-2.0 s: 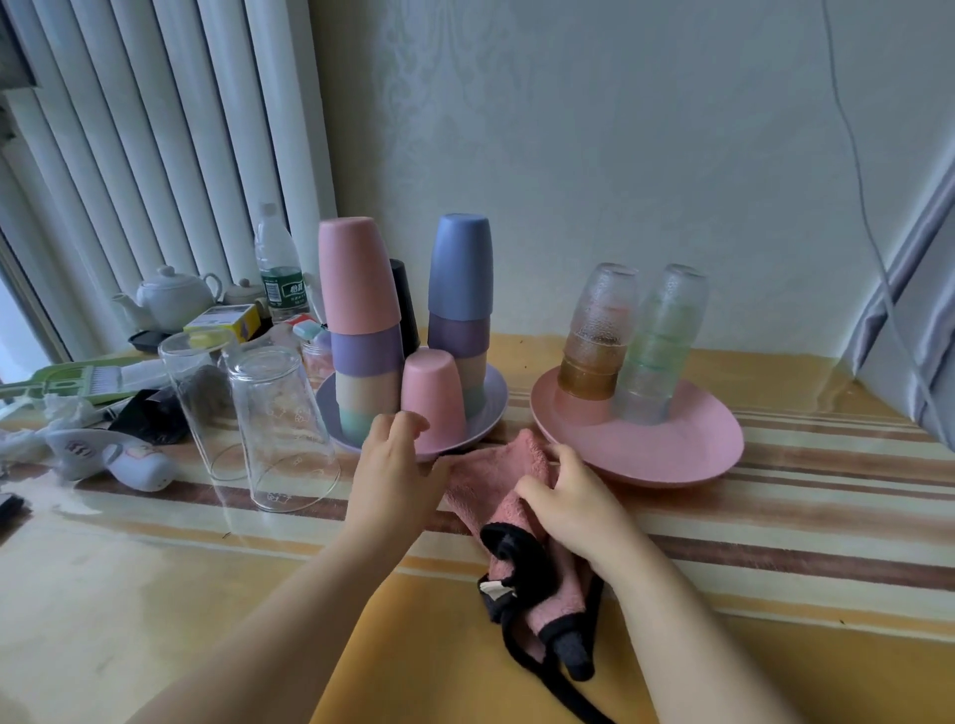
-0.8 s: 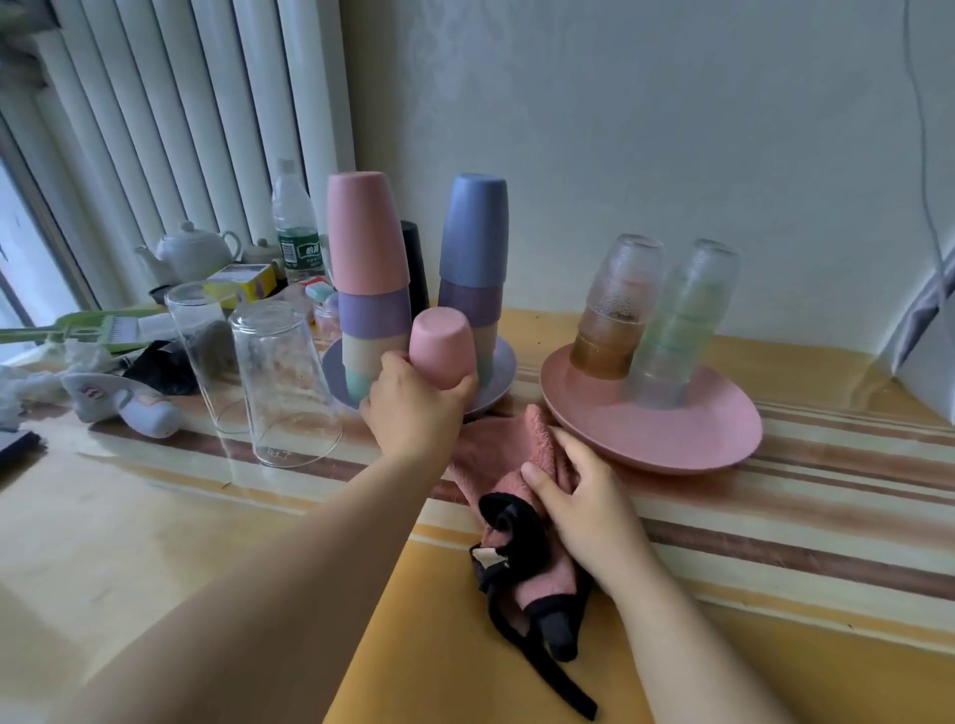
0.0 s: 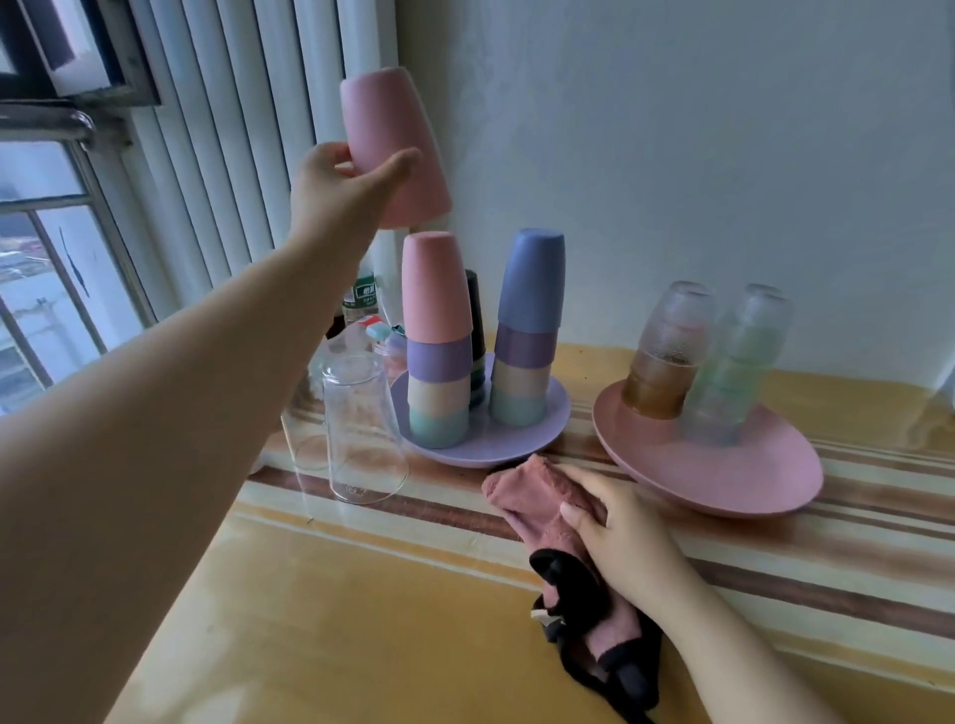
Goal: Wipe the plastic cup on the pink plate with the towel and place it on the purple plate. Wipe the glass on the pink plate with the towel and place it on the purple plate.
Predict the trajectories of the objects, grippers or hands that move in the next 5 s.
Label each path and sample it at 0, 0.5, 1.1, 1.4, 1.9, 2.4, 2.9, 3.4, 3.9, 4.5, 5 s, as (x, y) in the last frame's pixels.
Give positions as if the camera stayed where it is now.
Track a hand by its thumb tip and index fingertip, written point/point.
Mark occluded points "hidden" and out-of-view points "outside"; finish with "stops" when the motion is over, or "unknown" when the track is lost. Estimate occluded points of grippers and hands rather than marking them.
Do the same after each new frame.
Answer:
pink plastic cup: (395, 146) (433, 244) stops
pink towel with black trim: (570, 567) (561, 558) (610, 532) (643, 524) (649, 524) (635, 527) (613, 573) (609, 522) (590, 531) (584, 434) (609, 532)
clear textured glass: (679, 319) (679, 319) (679, 319) (679, 319) (686, 310) (639, 322) (532, 436) (535, 436) (517, 434) (582, 500) (578, 467)
left hand: (412, 149)/(375, 152) (450, 250)/(413, 241) (627, 372)/(605, 333) (708, 355)/(630, 307) (711, 353)/(668, 329) (666, 381)/(634, 339) (546, 485)/(534, 438) (538, 481)/(546, 442) (526, 475)/(520, 440) (600, 550)/(586, 523) (568, 497)/(544, 451)
right hand: (564, 503)/(541, 456) (556, 499)/(537, 453) (638, 473)/(641, 429) (660, 474)/(666, 443) (664, 473)/(663, 439) (658, 471)/(661, 431) (597, 529)/(583, 441) (618, 460)/(619, 439) (600, 478)/(596, 472) (638, 442)/(612, 420) (625, 469)/(566, 452)

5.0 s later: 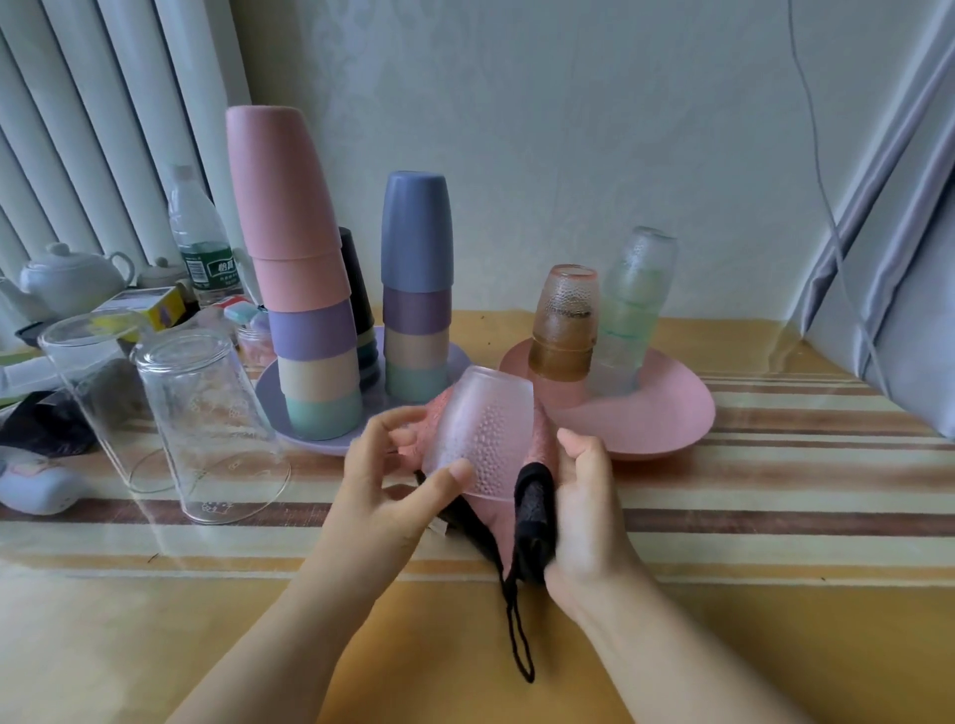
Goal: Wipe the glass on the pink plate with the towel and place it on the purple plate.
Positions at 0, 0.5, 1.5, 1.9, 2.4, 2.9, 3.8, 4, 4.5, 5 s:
pink towel with black trim: (525, 500) (490, 508) (482, 492) (458, 404) (503, 509) (469, 405) (492, 513) (460, 409) (491, 536) (462, 406)
clear textured glass: (483, 433) (465, 439) (456, 454) (468, 492) (457, 475) (496, 486) (466, 457) (493, 486) (451, 451) (486, 487)
left hand: (475, 469)/(444, 422) (486, 459)/(478, 438) (470, 461)/(468, 438) (443, 442)/(495, 468) (417, 420)/(411, 458) (489, 449)/(494, 496) (479, 457)/(477, 443) (476, 467)/(493, 505) (417, 416)/(423, 410) (465, 465)/(491, 480)
right hand: (536, 428)/(471, 420) (507, 440)/(509, 379) (505, 428)/(496, 389) (515, 413)/(475, 421) (515, 425)/(473, 420) (545, 396)/(502, 404) (523, 433)/(508, 406) (547, 405)/(493, 415) (513, 424)/(466, 417) (537, 413)/(511, 391)

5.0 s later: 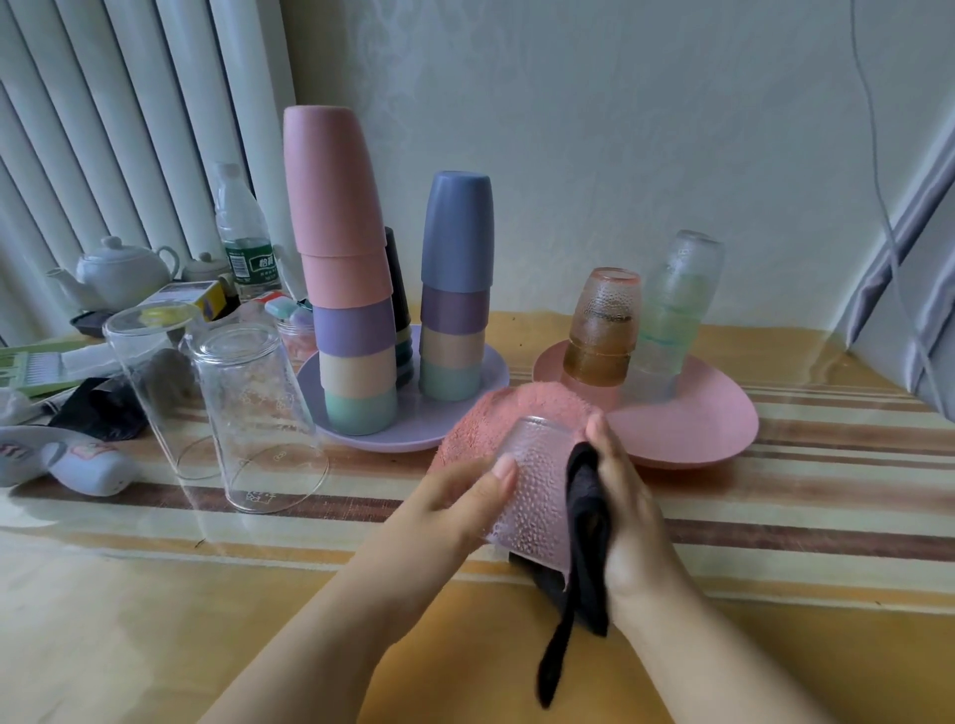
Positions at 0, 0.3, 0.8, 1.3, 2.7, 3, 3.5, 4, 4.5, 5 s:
pink towel with black trim: (507, 408) (565, 554) (534, 548) (576, 526) (553, 487) (562, 491) (638, 494) (637, 490) (628, 494) (524, 511)
clear textured glass: (534, 490) (525, 472) (504, 452) (515, 479) (438, 386) (440, 384) (429, 380) stops
pink textured glass: (607, 306) (607, 306) (607, 306) (607, 306) (607, 306) (607, 306) (607, 306) (610, 300) (569, 316) (485, 432)
left hand: (514, 467)/(532, 483) (507, 436)/(524, 428) (527, 475)/(501, 425) (536, 518)/(524, 460) (460, 405)/(402, 347) (451, 391)/(405, 337) (639, 338)/(569, 300) (629, 346)/(586, 309) (599, 362)/(545, 310) (501, 492)/(501, 427)
right hand: (589, 417)/(554, 394) (573, 424)/(490, 444) (567, 443)/(536, 408) (566, 428)/(557, 423) (586, 440)/(585, 408) (597, 432)/(593, 406) (661, 433)/(651, 424) (662, 427)/(648, 416) (657, 420)/(643, 419) (523, 441)/(535, 372)

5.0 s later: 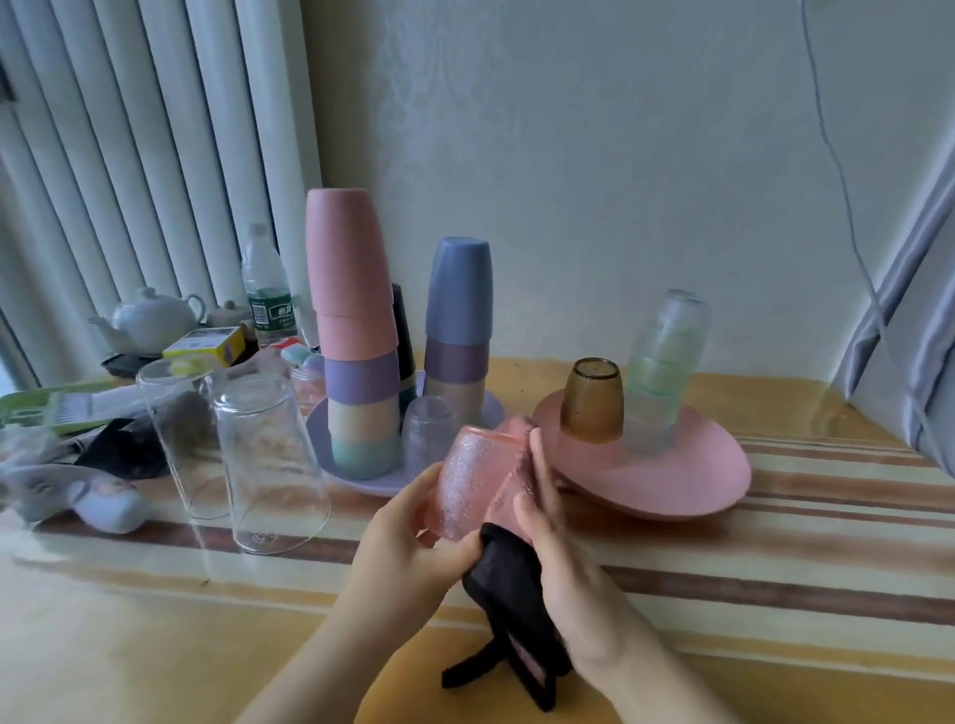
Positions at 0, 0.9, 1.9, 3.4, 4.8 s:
pink towel with black trim: (510, 560) (531, 570) (548, 573) (511, 564) (545, 576)
pink textured glass: (476, 482) (505, 475) (505, 505) (471, 495) (491, 549)
left hand: (491, 540)/(492, 477) (477, 494)/(459, 451) (467, 497)/(476, 465) (487, 487)/(486, 467) (533, 606)/(514, 482)
right hand: (509, 492)/(525, 425) (566, 473)/(541, 463) (539, 472)/(517, 473) (512, 483)/(497, 454) (527, 484)/(511, 478)

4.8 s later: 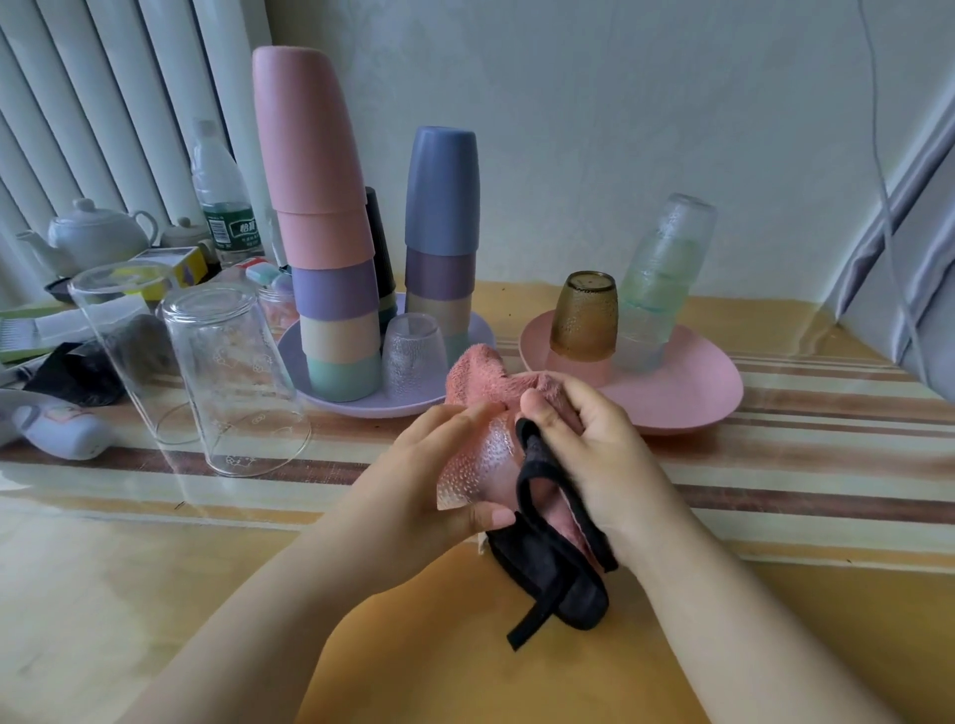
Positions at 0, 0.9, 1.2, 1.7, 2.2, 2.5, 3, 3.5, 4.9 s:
pink towel with black trim: (537, 485) (522, 480) (526, 464) (522, 469) (525, 468) (524, 469) (585, 460) (582, 457) (561, 470)
pink textured glass: (480, 460) (458, 427) (399, 388) (406, 279) (420, 317) (413, 319) stops
amber textured glass: (585, 315) (585, 315) (585, 315) (585, 315) (585, 315) (585, 315) (585, 315) (594, 315) (518, 426)
left hand: (525, 512)/(505, 393) (482, 449)/(478, 396) (440, 409)/(399, 370) (449, 310)/(390, 270) (442, 339)/(387, 318) (441, 339)/(379, 322) (592, 330)/(534, 289) (609, 342)/(585, 301) (529, 421)/(533, 405)
right hand: (518, 394)/(501, 388) (511, 393)/(500, 369) (556, 417)/(558, 363) (549, 421)/(542, 371) (548, 419)/(543, 371) (544, 418)/(541, 372) (621, 408)/(623, 367) (615, 411)/(615, 370) (557, 362)/(527, 354)

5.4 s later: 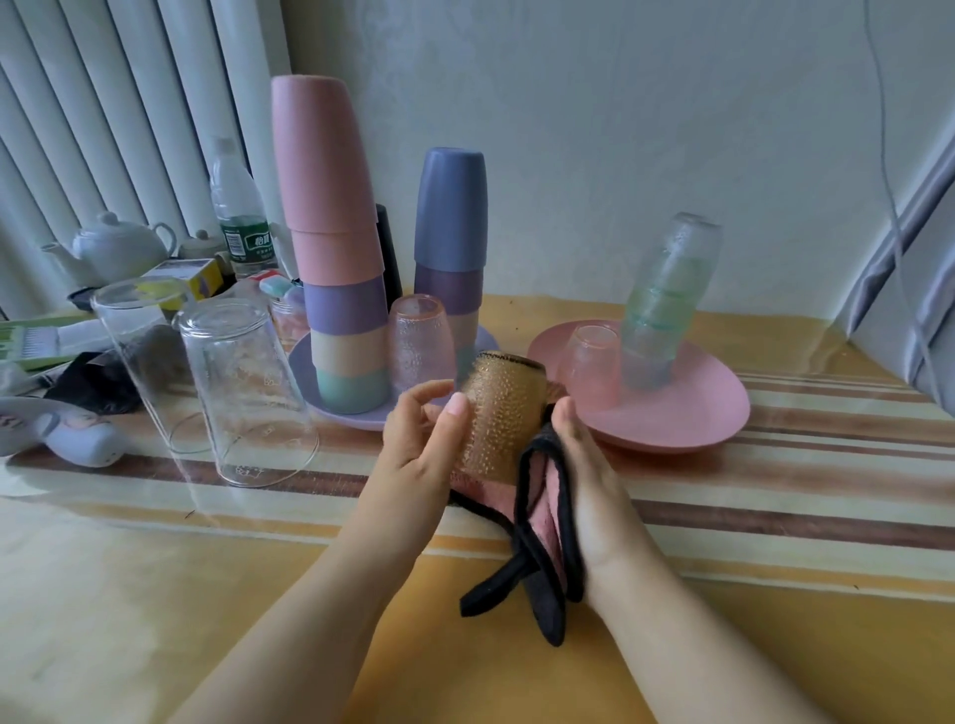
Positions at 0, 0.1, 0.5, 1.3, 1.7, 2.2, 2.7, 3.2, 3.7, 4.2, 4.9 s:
pink towel with black trim: (537, 508) (533, 505) (559, 485) (519, 501) (579, 467) (535, 488) (559, 475) (543, 483) (553, 483) (560, 454) (505, 503)
amber textured glass: (500, 415) (494, 417) (516, 453) (488, 408) (529, 453) (503, 431) (518, 448) (506, 432) (503, 450) (522, 448) (458, 412)
left hand: (460, 386)/(472, 385) (448, 398)/(463, 398) (516, 429)/(538, 442) (498, 420)/(480, 394) (514, 434)/(551, 469) (465, 406)/(476, 411) (525, 455)/(541, 430) (473, 402)/(500, 407) (547, 492)/(512, 406) (533, 456)/(516, 419) (492, 422)/(458, 377)
right hand: (554, 389)/(514, 384) (555, 401)/(532, 391) (569, 389)/(529, 390) (522, 411)/(507, 395) (586, 371)/(515, 393) (566, 397)/(523, 396) (555, 389)/(528, 394) (559, 393)/(521, 391) (553, 394)/(532, 396) (577, 383)/(551, 411) (497, 432)/(492, 424)

